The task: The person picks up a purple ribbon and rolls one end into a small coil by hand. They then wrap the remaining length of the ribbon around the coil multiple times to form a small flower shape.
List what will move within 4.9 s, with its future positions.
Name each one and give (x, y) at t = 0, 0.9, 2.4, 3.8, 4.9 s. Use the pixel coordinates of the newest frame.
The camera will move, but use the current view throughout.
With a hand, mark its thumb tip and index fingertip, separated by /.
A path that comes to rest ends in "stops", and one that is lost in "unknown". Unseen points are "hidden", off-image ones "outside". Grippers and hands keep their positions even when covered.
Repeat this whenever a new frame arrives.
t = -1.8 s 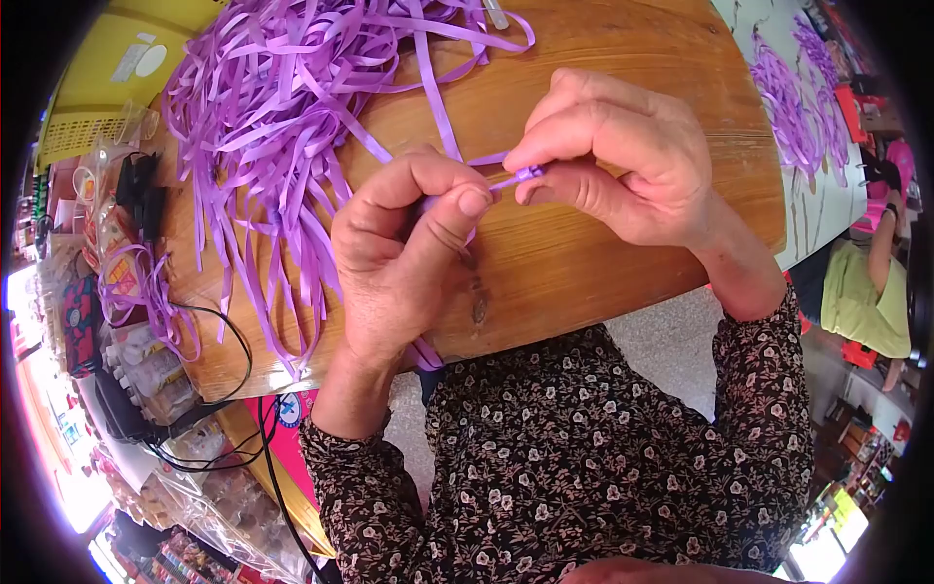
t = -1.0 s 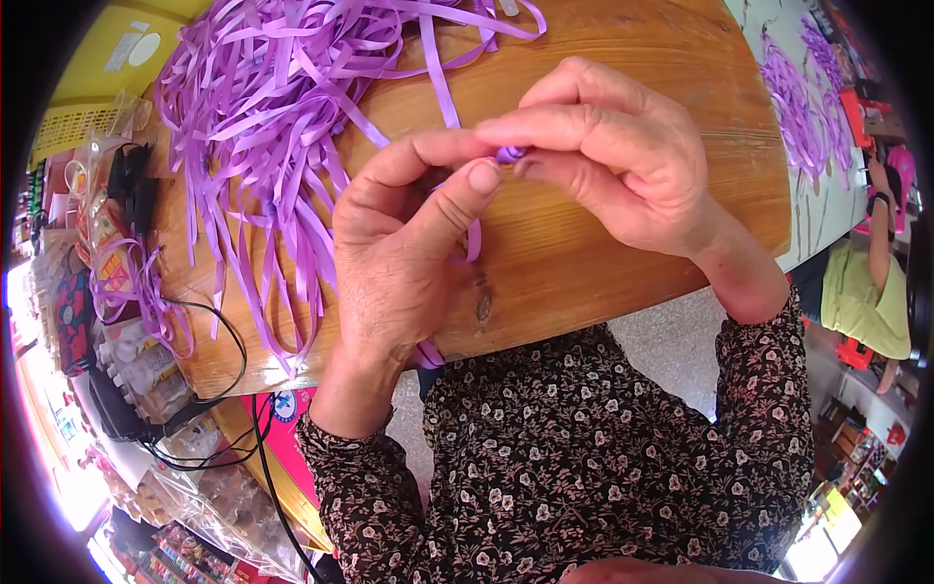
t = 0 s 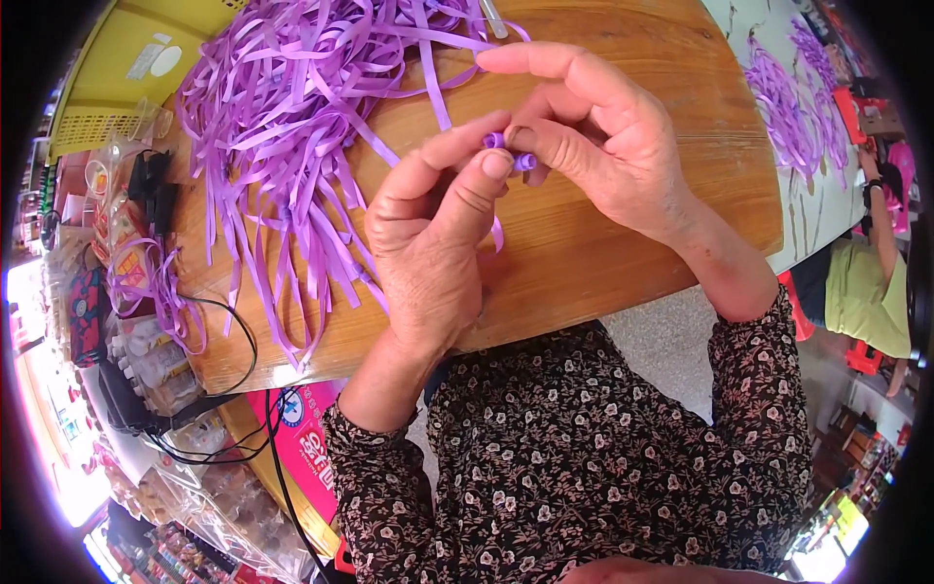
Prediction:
purple ribbon with clasp: (511, 152) (488, 130) (517, 140) (525, 154) (544, 173)
left hand: (501, 160)/(485, 115) (481, 144)/(471, 104) (494, 153)/(495, 133) (207, 159)/(233, 78) (521, 177)/(524, 160)
right hand: (523, 137)/(487, 68) (514, 140)/(476, 98) (541, 124)/(513, 86) (719, 46)/(688, 16) (550, 189)/(542, 158)

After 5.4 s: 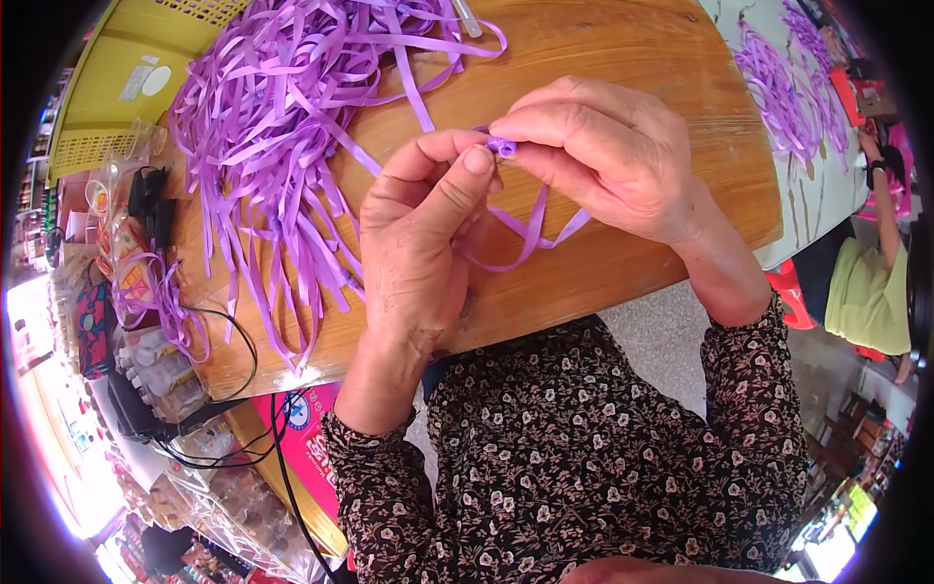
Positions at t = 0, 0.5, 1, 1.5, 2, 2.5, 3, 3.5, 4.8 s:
purple ribbon with clasp: (504, 149) (491, 147) (493, 154) (490, 156) (500, 172) (517, 200) (513, 188) (512, 165) (516, 174)
left hand: (474, 156)/(479, 138) (470, 168)/(462, 145) (483, 173)/(469, 149) (480, 176)/(470, 152) (499, 188)/(482, 169) (508, 221)/(494, 200) (507, 205)/(496, 189) (512, 189)/(496, 167) (505, 184)/(507, 162)
right hand: (516, 154)/(510, 130) (521, 154)/(487, 119) (525, 163)/(496, 133) (534, 154)/(509, 142) (544, 162)/(519, 152) (558, 189)/(536, 183) (550, 194)/(522, 172) (533, 170)/(509, 130) (547, 182)/(525, 144)

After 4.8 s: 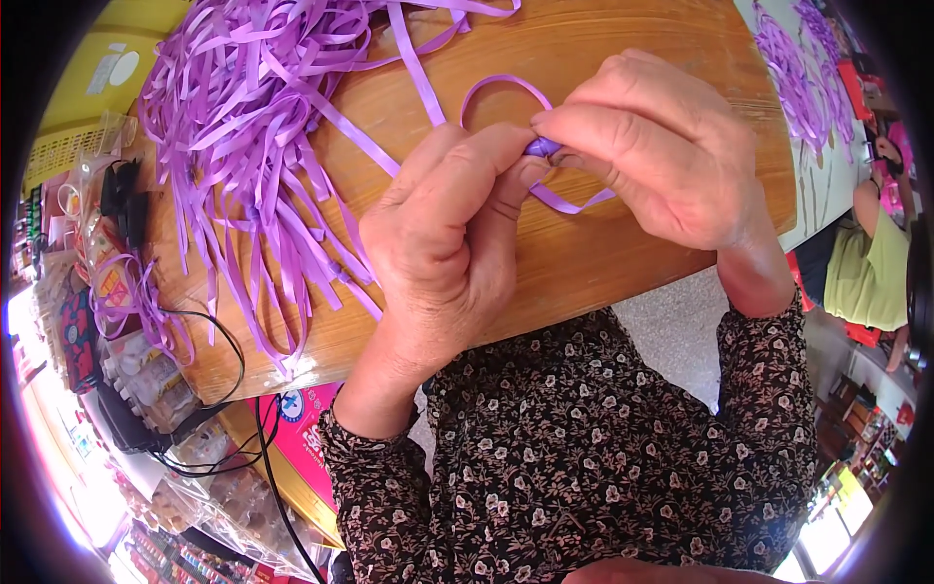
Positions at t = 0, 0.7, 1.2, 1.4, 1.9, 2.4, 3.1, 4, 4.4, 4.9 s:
purple ribbon with clasp: (541, 149) (563, 167) (541, 162) (534, 167) (569, 93) (753, 76) hidden hidden hidden hidden
purple ribbon: hidden hidden hidden hidden hidden hidden hidden outside (541, 154) (515, 73)
left hand: (526, 161)/(531, 134) (530, 177)/(545, 149) (536, 218)/(554, 171) (536, 219)/(548, 177) (550, 163)/(481, 53) (539, 181)/(548, 156) (504, 141)/(502, 128) (480, 128)/(457, 103) (572, 175)/(570, 111) (180, 206)/(177, 186)
right hand: (576, 159)/(557, 114) (604, 192)/(580, 134) (600, 216)/(595, 169) (588, 218)/(582, 185) (611, 87)/(585, 90) (845, 57)/(838, 44) outside outside (631, 156)/(533, 11) (778, 135)/(755, 101)

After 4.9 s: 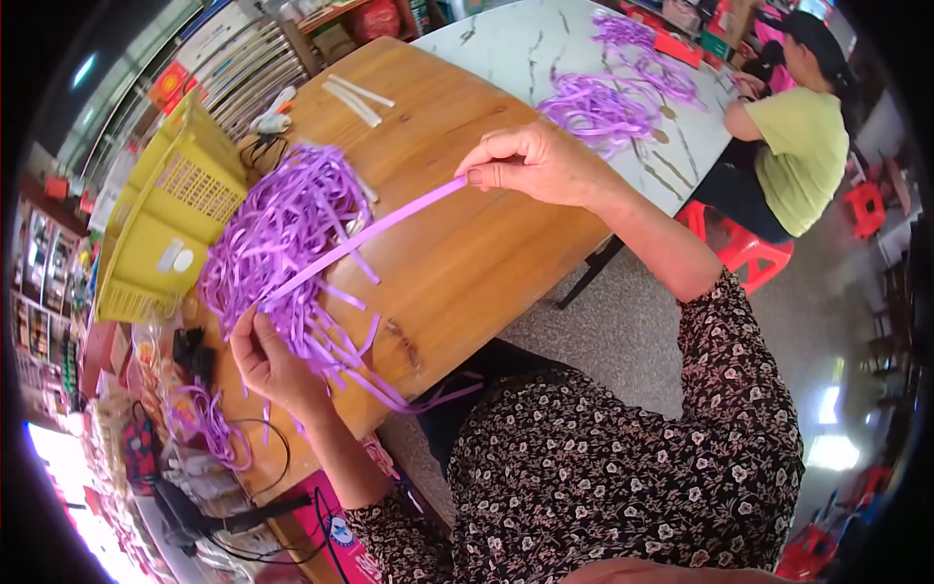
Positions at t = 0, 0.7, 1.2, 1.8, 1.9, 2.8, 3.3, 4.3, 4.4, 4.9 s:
purple ribbon: (365, 235) (425, 211) (379, 218) (377, 233) (383, 230) (374, 214) (378, 228) (385, 237) (382, 241) (393, 236)
left hand: (257, 316)/(255, 308) (400, 224)/(410, 224) (372, 222)/(378, 212) (369, 236)/(371, 234) (378, 235)/(379, 233) (380, 231)/(374, 224) (384, 236)/(380, 231) (382, 238)/(388, 238) (385, 240)/(389, 240) (393, 242)/(395, 239)
right hand: (474, 181)/(463, 176) (444, 205)/(440, 197) (394, 215)/(392, 210) (400, 225)/(385, 224) (406, 223)/(393, 220) (392, 216)/(370, 207) (393, 234)/(379, 224) (397, 234)/(380, 231) (398, 232)/(380, 227) (397, 217)/(382, 208)

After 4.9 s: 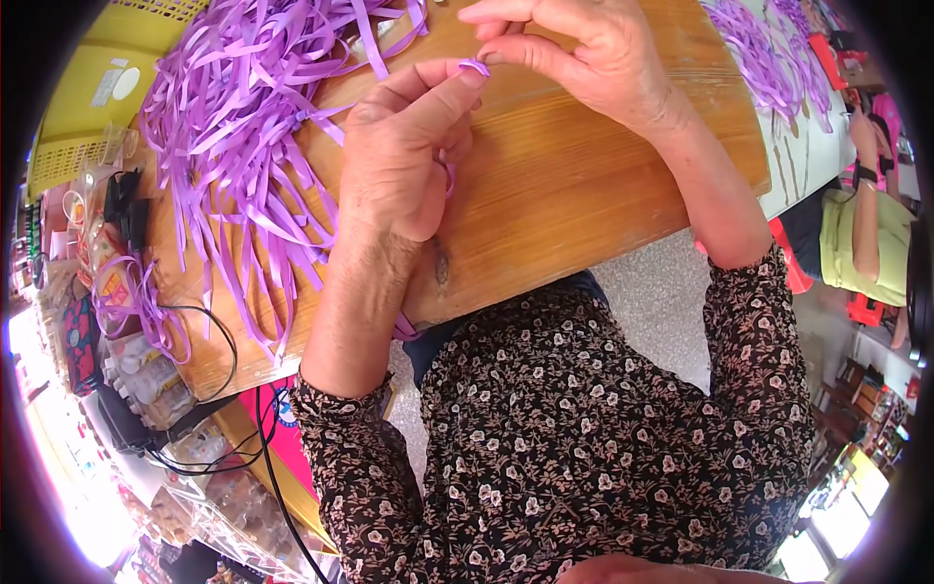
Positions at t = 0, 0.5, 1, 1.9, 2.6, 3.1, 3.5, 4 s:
purple ribbon: (473, 67) (464, 62) (471, 55) (486, 56) stops
left hand: (472, 78)/(472, 73) (472, 72)/(463, 65) (469, 69)/(464, 55) (486, 80)/(478, 58) (471, 72)/(468, 56) (455, 63)/(464, 57) (458, 63)/(471, 62) (462, 69)/(469, 62)
right hand: (502, 39)/(482, 13) (496, 55)/(495, 44) (494, 43)/(487, 48) (522, 61)/(519, 55) (515, 24)/(506, 27) (505, 44)/(500, 8) (510, 52)/(501, 31) (513, 42)/(517, 31)

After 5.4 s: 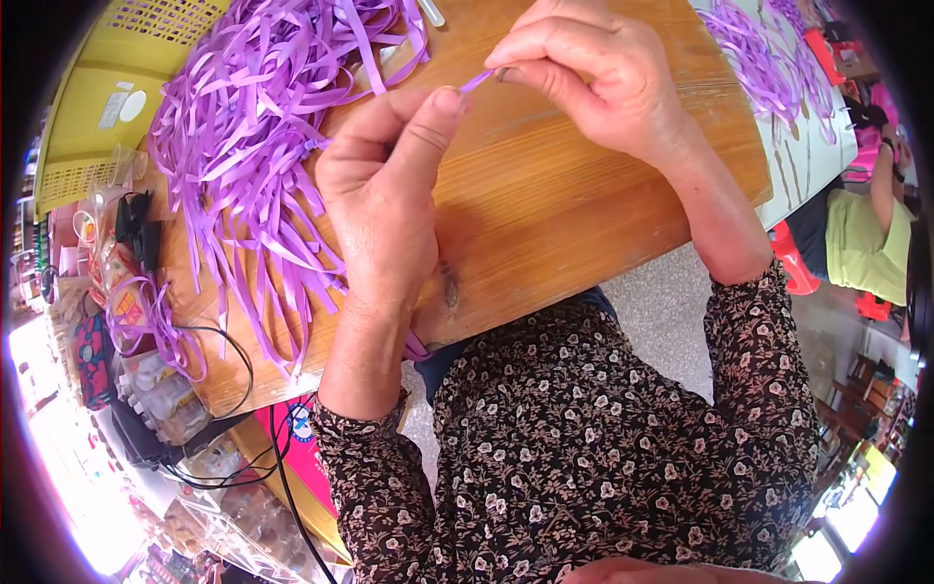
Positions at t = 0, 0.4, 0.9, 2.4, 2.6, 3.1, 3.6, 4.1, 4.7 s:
purple ribbon: (476, 82) (427, 44) (438, 158) (454, 59) (367, 100) (477, 71) (485, 66) (453, 75) (490, 94)
left hand: (444, 100)/(451, 97) (403, 83)/(439, 76) (284, 99)/(316, 73) (349, 96)/(336, 40) (473, 75)/(469, 39) (453, 86)/(454, 84) (445, 86)/(444, 80) (416, 75)/(415, 74) (476, 83)/(484, 69)
right hand: (527, 71)/(522, 68) (463, 150)/(417, 74) (501, 178)/(461, 158) (532, 59)/(519, 42) (500, 109)/(500, 92) (519, 56)/(503, 37) (529, 30)/(501, 3) (514, 82)/(493, 68) (519, 65)/(509, 51)

